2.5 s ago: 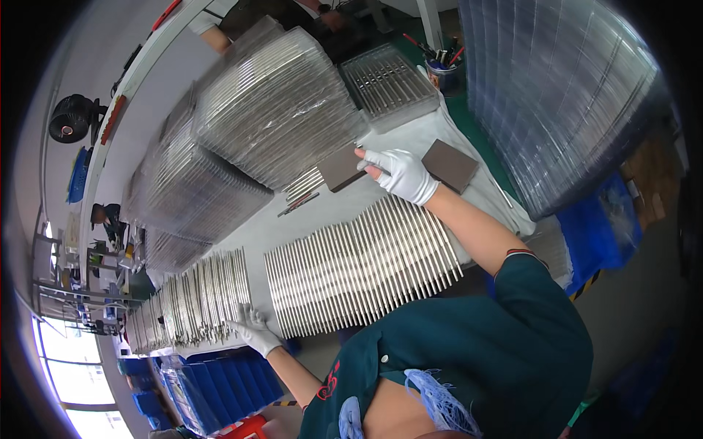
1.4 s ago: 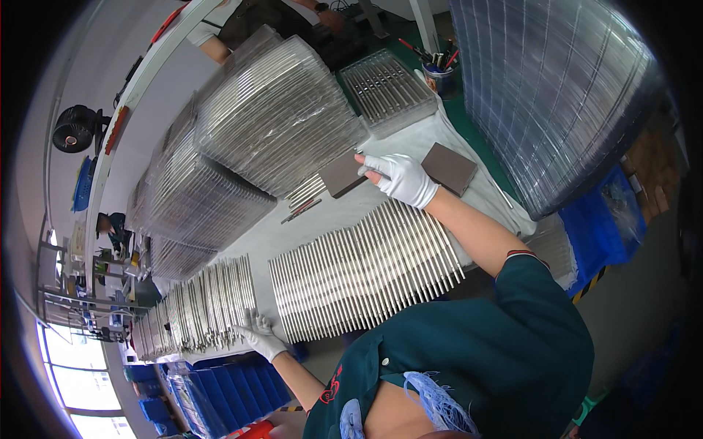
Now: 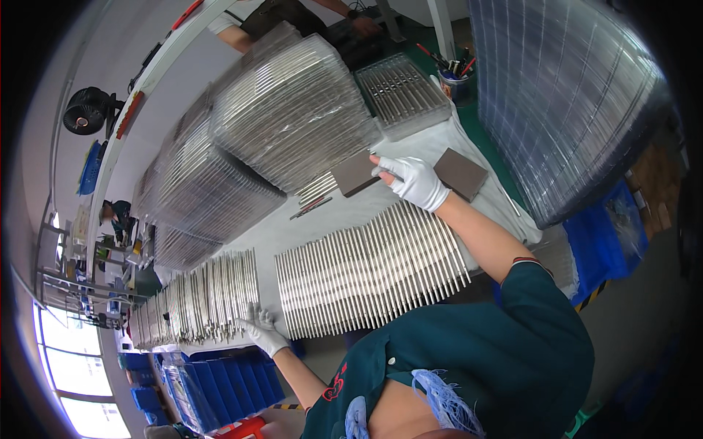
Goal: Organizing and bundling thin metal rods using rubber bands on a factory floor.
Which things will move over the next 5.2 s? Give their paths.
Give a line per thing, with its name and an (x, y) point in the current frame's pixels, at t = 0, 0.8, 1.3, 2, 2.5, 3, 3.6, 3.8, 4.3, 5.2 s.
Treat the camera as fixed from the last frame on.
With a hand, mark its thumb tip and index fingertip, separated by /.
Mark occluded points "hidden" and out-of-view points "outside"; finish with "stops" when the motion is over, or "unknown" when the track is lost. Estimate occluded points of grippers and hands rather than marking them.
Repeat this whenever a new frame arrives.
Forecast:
right hand: (382, 174)/(372, 157) (382, 174)/(373, 156) (383, 174)/(374, 156) (384, 173)/(375, 156) (384, 173)/(375, 156) (383, 173)/(376, 156) (383, 173)/(374, 156) (383, 174)/(374, 156) (385, 171)/(376, 155) (418, 139)/(427, 111)

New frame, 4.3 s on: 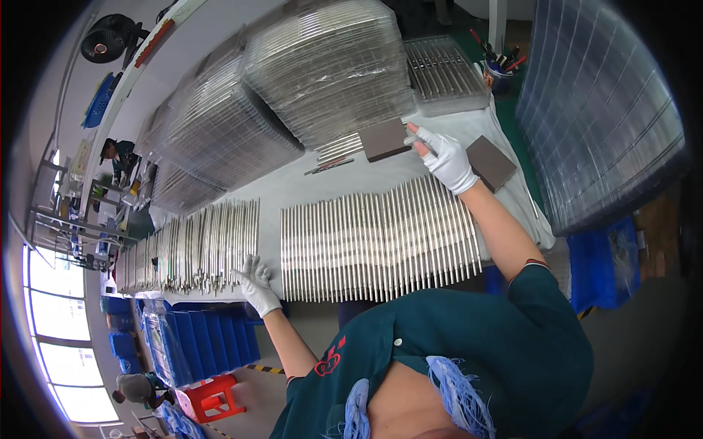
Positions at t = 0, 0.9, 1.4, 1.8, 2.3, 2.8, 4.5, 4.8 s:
brown sanding block: (491, 164) (491, 164) (491, 164) (491, 164) (491, 164) (491, 164) (476, 165) (483, 158)
left hand: (230, 270)/(248, 255) (233, 268)/(248, 255) (235, 267)/(249, 255) (235, 266)/(250, 254) (235, 266)/(249, 254) (238, 264)/(253, 254) (309, 246)/(288, 237) (303, 246)/(285, 238)
right hand: (416, 143)/(411, 125) (457, 119)/(472, 95) (450, 121)/(465, 96) (454, 122)/(466, 97) (446, 124)/(458, 99) (443, 129)/(453, 103) (487, 187)/(499, 150) (494, 172)/(504, 139)

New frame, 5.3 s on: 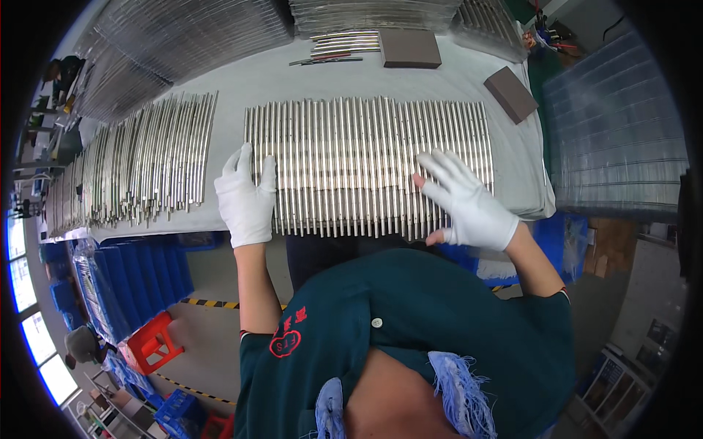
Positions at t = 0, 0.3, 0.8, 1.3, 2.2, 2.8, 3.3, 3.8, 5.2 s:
brown sanding block: (511, 94) (511, 94) (511, 94) (511, 94) (511, 94) (511, 94) (511, 94) (511, 94) (487, 70)
left hand: (268, 162)/(246, 147) (268, 161)/(246, 147) (268, 160)/(246, 145) (270, 159)/(247, 145) (267, 159)/(246, 145) (266, 160)/(245, 146) (332, 204)/(307, 161) (352, 236)/(340, 175) (285, 181)/(261, 150)
right hand: (430, 234)/(424, 167) (406, 251)/(404, 187) (382, 251)/(378, 178) (357, 251)/(349, 182) (402, 255)/(400, 184) (399, 246)/(388, 185) (377, 247)/(369, 182) (362, 236)/(346, 187) (481, 82)/(500, 54)

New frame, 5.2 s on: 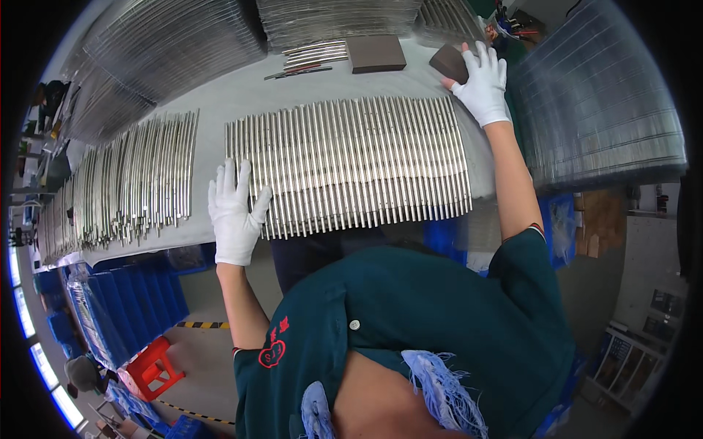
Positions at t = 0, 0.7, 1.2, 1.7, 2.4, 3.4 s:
row of shiny metal rods: (349, 164) (347, 164) (348, 164) (356, 161) (351, 162) (370, 162)
right hand: (447, 78)/(463, 48) (439, 183)/(435, 137) (349, 210)/(327, 170) (301, 221)/(274, 177) (401, 165)/(405, 116) (480, 125)/(492, 97)

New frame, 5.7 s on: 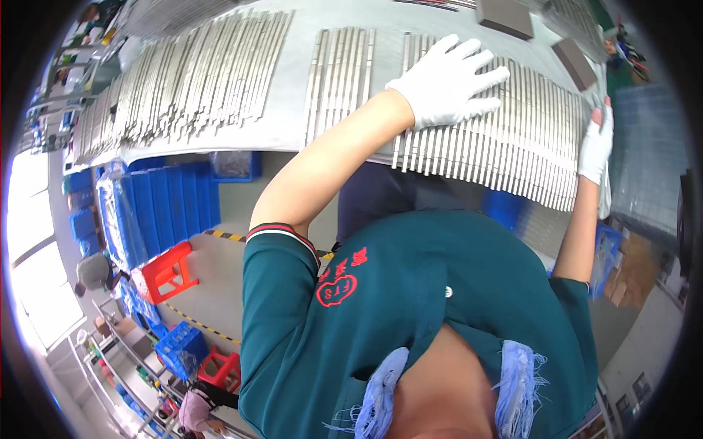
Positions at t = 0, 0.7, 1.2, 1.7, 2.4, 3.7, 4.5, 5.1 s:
row of shiny metal rods: (461, 123) (473, 117) (460, 115) (446, 112) (451, 111) (477, 120) (479, 119) (480, 106)
single shiny metal rod: hidden hidden hidden hidden hidden hidden (535, 109) (583, 147)
left hand: (489, 101)/(497, 69) (536, 148)/(551, 118) (455, 136)/(461, 82) (386, 93)/(360, 55) (389, 91)/(365, 54) (389, 92)/(371, 51) (531, 209)/(549, 172) (527, 176)/(550, 126)
right hand: (598, 109)/(605, 98) (592, 109)/(605, 99) (550, 149)/(566, 106) (491, 148)/(493, 97) (477, 159)/(473, 99) (529, 175)/(542, 135) (541, 77)/(540, 72) (599, 116)/(581, 95)

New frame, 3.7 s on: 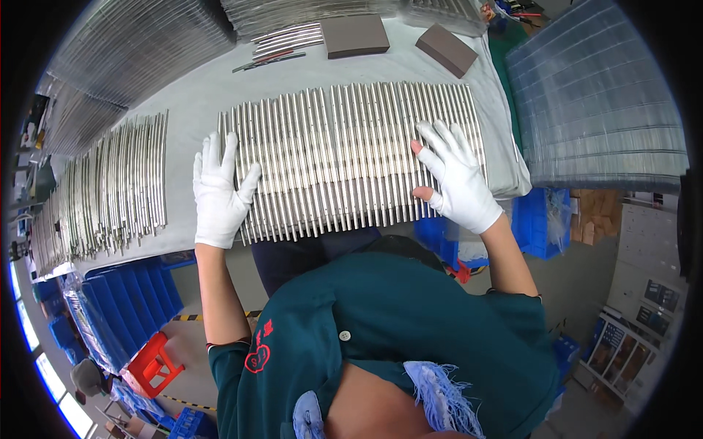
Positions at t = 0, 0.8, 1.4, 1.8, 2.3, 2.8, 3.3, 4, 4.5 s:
row of shiny metal rods: (351, 157) (350, 157) (333, 153) (343, 157) (333, 162) (299, 165) (283, 169) (267, 169) (267, 169)
single shiny metal rod: hidden (410, 118) (468, 137) (449, 170) (423, 161) (438, 160) (429, 165) (429, 172) (425, 171)
small bunch of metal rods: hidden hidden hidden hidden (334, 158) (334, 158) (347, 157) (365, 155) (362, 159)
left hand: (257, 168)/(231, 134) (434, 221)/(441, 176) (405, 200)/(411, 140) (311, 169)/(294, 125) (309, 174)/(285, 125) (333, 197)/(321, 137) (377, 204)/(372, 138) (372, 220)/(374, 216) (370, 223)/(369, 218)
right hand: (414, 193)/(420, 145) (405, 83)/(406, 77) (476, 96)/(451, 83) (455, 132)/(432, 119) (424, 150)/(401, 135) (449, 144)/(421, 133) (439, 150)/(411, 141) (436, 156)/(414, 143) (427, 156)/(407, 144)

